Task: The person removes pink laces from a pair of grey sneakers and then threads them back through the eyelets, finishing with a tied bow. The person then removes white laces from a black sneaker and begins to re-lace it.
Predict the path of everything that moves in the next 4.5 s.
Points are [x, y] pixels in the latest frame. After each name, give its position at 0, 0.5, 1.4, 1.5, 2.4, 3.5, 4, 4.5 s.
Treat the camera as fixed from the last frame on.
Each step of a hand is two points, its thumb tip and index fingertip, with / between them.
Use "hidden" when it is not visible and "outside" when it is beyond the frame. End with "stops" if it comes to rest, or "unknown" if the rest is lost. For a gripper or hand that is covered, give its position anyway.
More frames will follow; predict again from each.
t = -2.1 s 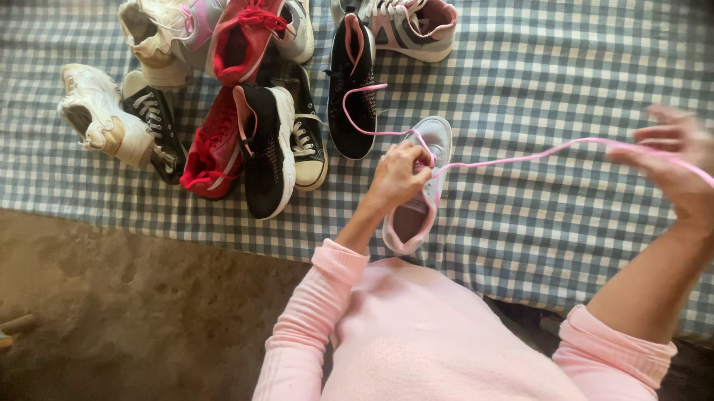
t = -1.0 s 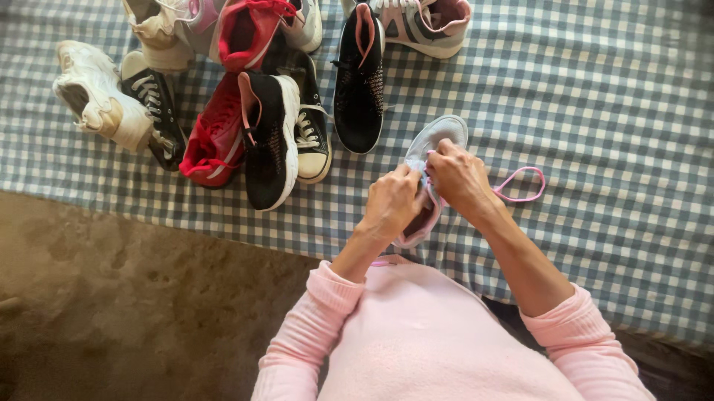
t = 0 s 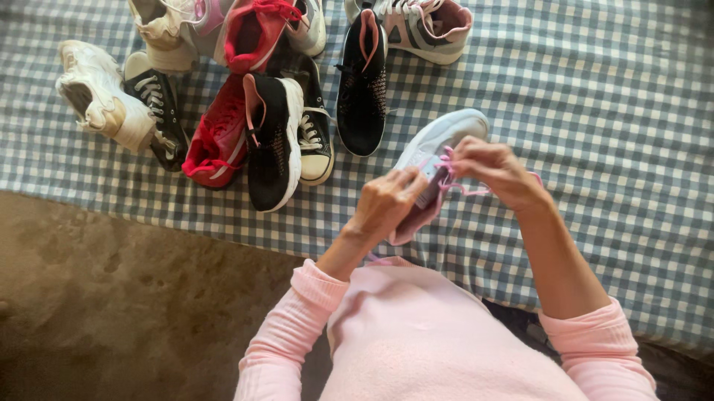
light grey sneaker with pink trim: [433, 173] [434, 176] [420, 158] [415, 155] [427, 152] [438, 157] [394, 180] [390, 191]
pink shoelace: [469, 187] [471, 182] [496, 144] [488, 151] [483, 170] [453, 193] [436, 207] [420, 215]
black knit sneaker with white sole: [273, 141] [273, 141] [273, 141] [273, 141] [273, 141] [273, 141] [273, 141] [267, 161]
left hand: [425, 202]/[419, 182] [418, 195]/[425, 181] [403, 159]/[413, 153] [398, 154]/[406, 149] [407, 150]/[414, 145] [421, 167]/[428, 157] [384, 190]/[389, 182] [345, 185]/[327, 149]
right hand: [455, 170]/[449, 174] [459, 157]/[453, 164] [556, 88]/[543, 93] [528, 101]/[539, 90] [508, 123]/[541, 97] [448, 147]/[453, 145] [408, 168]/[418, 171] [397, 165]/[409, 172]

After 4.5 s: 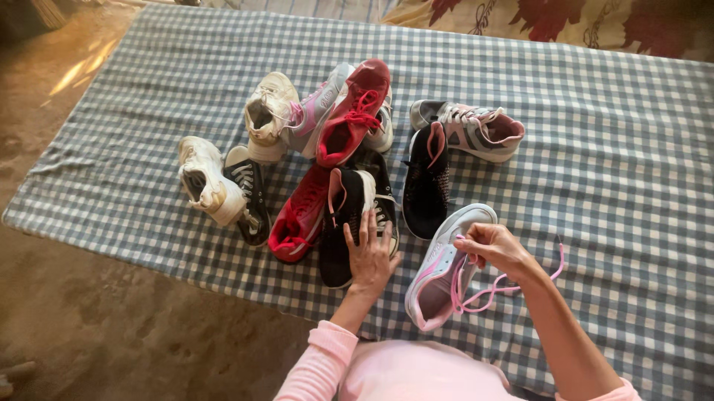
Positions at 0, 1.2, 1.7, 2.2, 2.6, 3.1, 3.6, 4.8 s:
light grey sneaker with pink trim: [448, 265] [452, 245] [450, 233] [440, 220] [436, 228] [433, 235] [439, 234] [442, 236]
pink shoelace: [477, 292] [479, 279] [476, 281] [454, 281] [456, 274] [445, 265] [481, 233] [437, 281]
black knit sneaker with white sole: [346, 225] [329, 211] stops
black knit sneaker with white sole: [426, 179] [414, 125] [402, 150] stops
black canvas sneaker with white laces: [380, 198] [358, 208] stops
left hand: [402, 254]/[390, 220] [441, 183]/[424, 149] [428, 270]/[429, 262] [412, 263]/[418, 245] [401, 267]/[410, 254] [411, 274]/[410, 258] [415, 268]/[412, 257] [429, 231]/[428, 216]
right hand: [457, 242]/[468, 249] [462, 216]/[461, 221] [464, 203]/[470, 199] [456, 228]/[448, 222] [471, 205]/[476, 203] [465, 228]/[455, 220] [524, 186]/[525, 188] [455, 233]/[451, 227]

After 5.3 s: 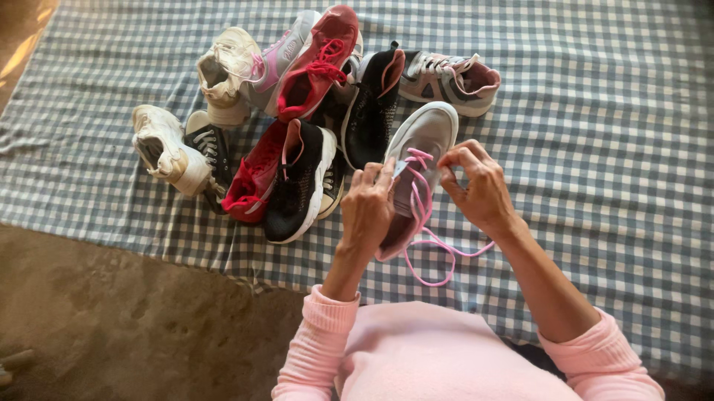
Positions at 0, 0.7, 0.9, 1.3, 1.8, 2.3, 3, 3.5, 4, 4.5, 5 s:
light grey sneaker with pink trim: [414, 176] [419, 174] [420, 179] [414, 174] [418, 190] [405, 217] [418, 207] [413, 219] [412, 219] [407, 219] [417, 210]
pink shoelace: [426, 232] [439, 230] [440, 238] [445, 234] [445, 225] [454, 181] [446, 216] [452, 222] [491, 200] [429, 269] [396, 265]
left hand: [392, 179]/[391, 158] [397, 186]/[397, 168] [408, 204]/[408, 176] [411, 219]/[407, 176] [408, 198]/[406, 179] [389, 203]/[390, 198] [403, 203]/[403, 196] [401, 211]/[398, 211] [404, 210]/[415, 189] [415, 195]/[406, 192] [407, 199]/[402, 191]
right hand: [442, 166]/[443, 160] [442, 187]/[440, 180] [428, 190]/[434, 183] [429, 188]/[436, 191] [439, 185]/[449, 200] [533, 124]/[518, 137] [449, 147]/[446, 147] [493, 164]/[518, 129] [430, 228]/[437, 236] [410, 238]/[437, 222] [440, 211]/[442, 207]

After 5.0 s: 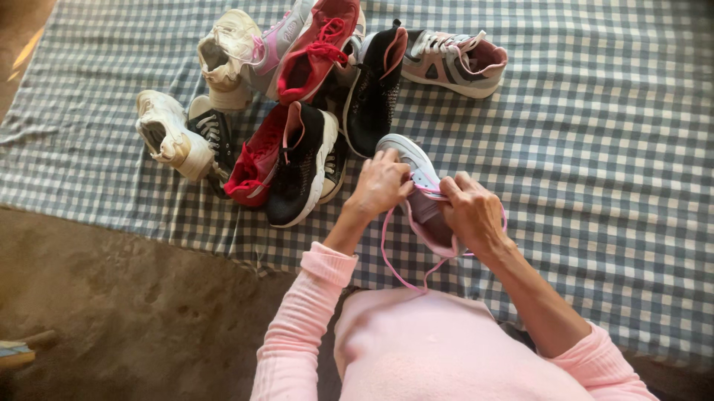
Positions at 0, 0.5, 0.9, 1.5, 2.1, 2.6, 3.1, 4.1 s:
light grey sneaker with pink trim: [421, 195] [431, 188] [427, 189] [428, 204] [443, 193] [437, 196] [450, 192] [457, 190]
pink shoelace: [399, 251] [398, 216] [396, 217] [395, 232] [416, 192] [401, 215] [401, 157] [443, 229]
left hand: [411, 185]/[405, 176] [406, 156]/[406, 170] [395, 147]/[399, 162] [419, 195]/[405, 193] [355, 101]/[362, 119] [422, 166]/[425, 162] [314, 114]/[316, 119] [458, 195]/[432, 187]
right hand: [443, 195]/[446, 191] [459, 186]/[461, 180] [464, 191]/[462, 188] [462, 191]/[461, 187] [482, 185]/[486, 186] [468, 191]/[471, 188] [473, 204]/[484, 205] [487, 136]/[484, 132]

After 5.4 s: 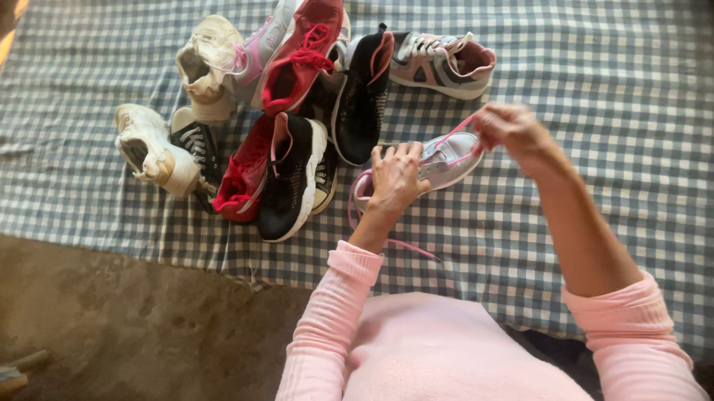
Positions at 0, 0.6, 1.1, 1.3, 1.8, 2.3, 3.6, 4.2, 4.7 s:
light grey sneaker with pink trim: [424, 173] [420, 171] [416, 180] [419, 174] [420, 174] [420, 172] [419, 173] [474, 157] [514, 130]
pink shoelace: [448, 138] [565, 145] [528, 159] [535, 152] [513, 158] [513, 153] [476, 189] stops
left hand: [426, 184]/[418, 149] [431, 193]/[419, 141] [416, 169]/[419, 151] [416, 156]/[415, 155] [415, 154]/[413, 157] [416, 154]/[415, 153] [382, 216]/[387, 196] [429, 176]/[412, 151] [289, 76]/[278, 61]
right hand: [472, 112]/[468, 127] [621, 59]/[654, 51] [450, 137]/[454, 140] [453, 139]/[456, 130] [543, 82]/[539, 89] [477, 154]/[480, 158] [486, 187]/[511, 153] [480, 198]/[480, 168] [532, 144]/[532, 153]

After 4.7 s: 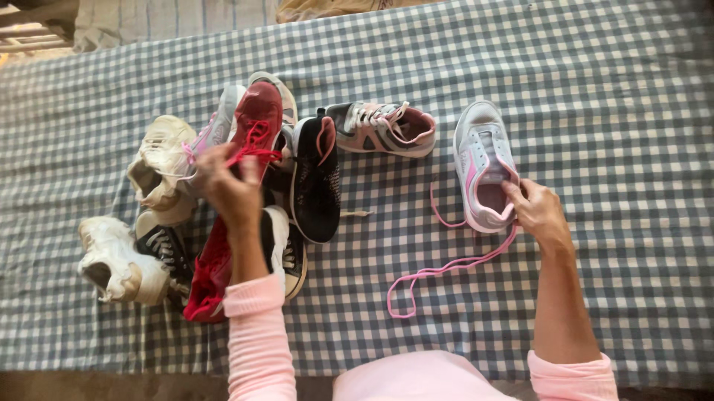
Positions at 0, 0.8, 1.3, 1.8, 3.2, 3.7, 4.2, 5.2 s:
light grey sneaker with pink trim and laces: [216, 128] [166, 130] [395, 227] [421, 273] [421, 273] [426, 261] [411, 252] [379, 242]
black knit sneaker with white sole: [270, 245] [270, 245] [270, 245] [265, 271] [193, 257] [199, 264] stops
black knit sneaker with white sole: [316, 177] [316, 177] [316, 177] [332, 174] [296, 135] stops
grey and peach sneaker with white laces: [382, 128] [382, 128] [382, 128] [382, 128] [302, 118] [210, 142] stops
black canvas sneaker with white laces: [291, 252] [291, 252] [291, 252] [291, 252] [236, 199] [249, 233] stops
left hand: [247, 160]/[232, 148] [170, 153]/[148, 146] [373, 278]/[361, 262] [305, 275]/[293, 248] [284, 235]/[234, 220] [420, 301]/[383, 260] [385, 285]/[382, 258] [378, 277]/[379, 259]
right hand: [505, 185]/[508, 190] [497, 184]/[515, 166] [429, 195]/[450, 154] [343, 151]/[341, 148] [338, 112]/[343, 119] [374, 150]/[371, 133] [413, 269]/[415, 237] [420, 272]/[403, 255]

